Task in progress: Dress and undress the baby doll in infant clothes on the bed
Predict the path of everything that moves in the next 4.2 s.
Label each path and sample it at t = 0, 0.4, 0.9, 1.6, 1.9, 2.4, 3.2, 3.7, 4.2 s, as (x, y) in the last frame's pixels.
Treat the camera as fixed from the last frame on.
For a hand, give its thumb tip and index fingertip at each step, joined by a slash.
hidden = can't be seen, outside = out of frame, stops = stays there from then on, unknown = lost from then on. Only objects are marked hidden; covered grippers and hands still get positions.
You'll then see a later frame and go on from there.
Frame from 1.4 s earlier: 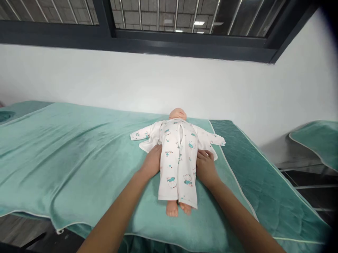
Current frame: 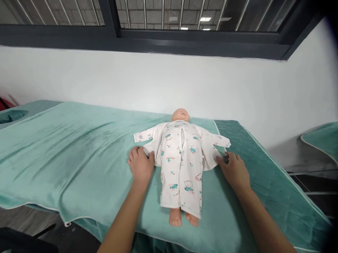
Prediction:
white printed baby shirt: (181, 133) (181, 134) (181, 136) (180, 141) stops
left hand: (150, 152)/(144, 148) (147, 149)/(147, 152) (176, 155)/(175, 156) (167, 122)/(167, 123) (172, 120)/(172, 122) (181, 115)/(179, 116) (183, 119)/(182, 118) (183, 121)/(182, 117) (183, 121)/(180, 115)
right hand: (218, 156)/(221, 155) (222, 143)/(227, 148) (196, 155)/(196, 159) (184, 121)/(187, 124) (187, 122)/(187, 124) (188, 121)/(187, 124) (184, 122)/(183, 121) stops

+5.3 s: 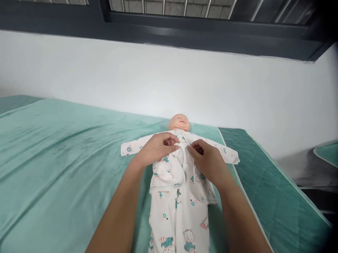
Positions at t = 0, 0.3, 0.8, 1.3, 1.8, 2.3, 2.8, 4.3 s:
left hand: (181, 146)/(179, 145) (179, 143)/(175, 145) (185, 145)/(183, 147) (187, 146)/(181, 146) (187, 147)/(182, 145) (183, 153)/(179, 155) (182, 162)/(179, 163) (187, 166)/(184, 161)
right hand: (188, 147)/(192, 153) (192, 143)/(193, 149) (189, 146)/(187, 149) (185, 148)/(184, 148) (182, 153)/(182, 146) (186, 163)/(193, 165) (188, 158)/(195, 171) (185, 162)/(183, 163)

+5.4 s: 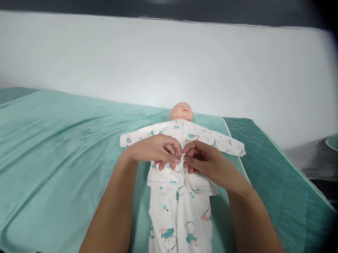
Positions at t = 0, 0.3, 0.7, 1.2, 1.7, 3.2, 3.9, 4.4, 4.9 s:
left hand: (182, 162)/(179, 159) (182, 160)/(179, 162) (183, 152)/(179, 160) (173, 125)/(175, 125) (189, 133)/(192, 122) (188, 134)/(191, 124) (175, 132)/(178, 126) (147, 229)/(152, 210) outside
right hand: (186, 158)/(184, 155) (185, 157)/(184, 155) (189, 150)/(187, 151) (206, 137)/(205, 137) (191, 141)/(189, 129) (185, 143)/(185, 124) (200, 143)/(198, 130) outside/(211, 229) outside

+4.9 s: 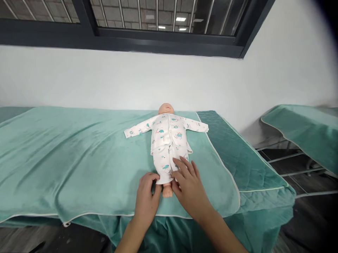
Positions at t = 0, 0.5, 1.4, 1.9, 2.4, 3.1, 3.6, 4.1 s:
left hand: (159, 182)/(161, 180) (160, 191)/(164, 187) (176, 184)/(180, 179) (149, 149)/(148, 146) (161, 128)/(160, 127) (132, 130)/(133, 122) (126, 132)/(128, 124) (141, 128)/(138, 119)
right hand: (178, 179)/(173, 180) (192, 187)/(186, 176) (192, 184)/(190, 185) (198, 149)/(196, 149) (182, 125)/(179, 132) (195, 126)/(197, 124) (199, 127)/(202, 125) (193, 127)/(201, 120)

